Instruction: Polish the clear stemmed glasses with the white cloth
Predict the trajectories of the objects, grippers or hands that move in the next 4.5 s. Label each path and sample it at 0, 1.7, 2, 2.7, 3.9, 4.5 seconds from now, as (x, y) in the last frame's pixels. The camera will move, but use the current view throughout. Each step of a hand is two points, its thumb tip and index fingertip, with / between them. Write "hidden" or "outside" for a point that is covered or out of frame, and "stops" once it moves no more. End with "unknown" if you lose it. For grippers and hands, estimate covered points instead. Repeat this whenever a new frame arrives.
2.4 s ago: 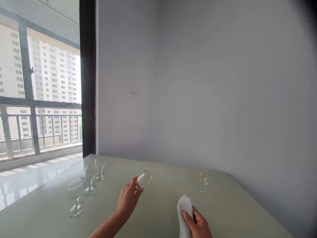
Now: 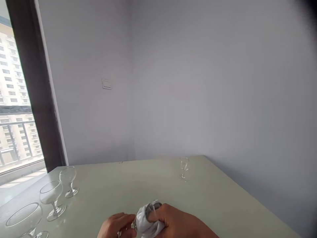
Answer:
white cloth: (148, 221) (150, 203) (149, 202) (141, 222) (136, 223) (138, 234)
clear stemmed glass: (144, 220) hidden hidden (132, 204) (119, 208) (114, 214)
right hand: outside/(149, 230) (151, 206)/(147, 196) (142, 219)/(136, 210) (139, 221)/(129, 222) outside/(127, 236) (140, 223)/(131, 231)

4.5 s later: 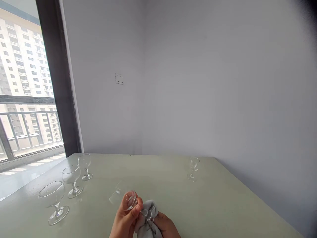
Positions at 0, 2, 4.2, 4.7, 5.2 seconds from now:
white cloth: (148, 221) hidden (159, 199) (152, 194) (154, 203)
clear stemmed glass: (127, 200) (209, 169) (206, 168) stops
clear stemmed glass: (54, 201) hidden (111, 190) (146, 194) (150, 198)
right hand: (150, 212)/(141, 218) (203, 174)/(205, 177) (162, 192)/(161, 194) (151, 212)/(144, 196) (155, 213)/(149, 206)

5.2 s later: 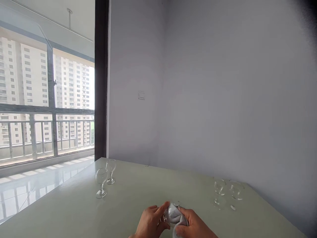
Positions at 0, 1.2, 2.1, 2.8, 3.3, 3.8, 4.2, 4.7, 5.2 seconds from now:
white cloth: (176, 219) (179, 220) hidden (197, 237) (208, 184) (186, 185) (193, 193) (182, 193) (185, 206)
clear stemmed glass: (171, 214) (174, 211) (167, 224) (165, 197) (164, 184) (178, 193) (189, 193) (178, 191) (181, 191)
left hand: (170, 225)/(169, 205) (172, 219)/(173, 219) (166, 221)/(167, 208) unknown
right hand: (178, 231)/(171, 222) (181, 224)/(178, 220) unknown

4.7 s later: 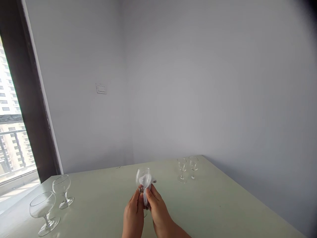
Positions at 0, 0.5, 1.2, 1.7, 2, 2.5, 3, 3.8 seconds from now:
white cloth: (147, 187) (150, 200) (144, 202) (137, 199) (140, 197) (143, 208) (140, 223) hidden
clear stemmed glass: (144, 186) (148, 184) (135, 187) (122, 185) (125, 186) (122, 190) (126, 187) (170, 168)
left hand: (143, 192)/(146, 189) (144, 195)/(147, 185) (142, 187)/(141, 187) (132, 184)/(130, 186) (133, 182)/(133, 191) (136, 187)/(130, 183) (138, 187)/(131, 184) (146, 204)/(145, 196)
right hand: (148, 185)/(144, 180) (149, 186)/(144, 193) (144, 192)/(143, 202) (139, 211)/(134, 211) (141, 203)/(137, 204) (146, 191)/(140, 198) (145, 205)/(142, 199) (171, 177)/(170, 180)

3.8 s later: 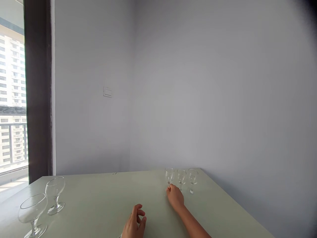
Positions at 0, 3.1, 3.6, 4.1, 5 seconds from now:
white cloth: hidden (141, 232) (150, 222) (147, 212) (143, 221)
clear stemmed glass: (34, 216) (36, 216) (107, 188) (130, 195) (138, 204)
left hand: (142, 217)/(142, 208) (51, 209)/(35, 212) (113, 187)/(109, 186) (126, 199)/(125, 189) (135, 206)/(138, 193)
right hand: (169, 189)/(168, 192) (145, 212)/(145, 219) (154, 201)/(155, 207) (150, 192)/(149, 185) (141, 213)/(137, 208)

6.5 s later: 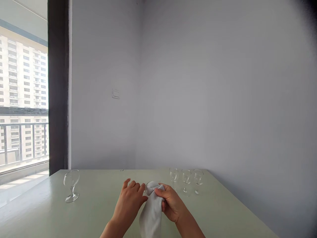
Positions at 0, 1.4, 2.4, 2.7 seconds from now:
white cloth: (152, 212) (156, 212) (164, 182) (156, 175)
clear stemmed glass: (150, 189) (150, 189) (144, 196) (142, 195)
left hand: (143, 195)/(146, 186) (145, 195)/(150, 183) (144, 198)/(149, 193) (146, 189)/(149, 195)
right hand: (154, 187)/(154, 190) (154, 193)/(153, 193) (170, 186)/(160, 178) (154, 192)/(146, 179)

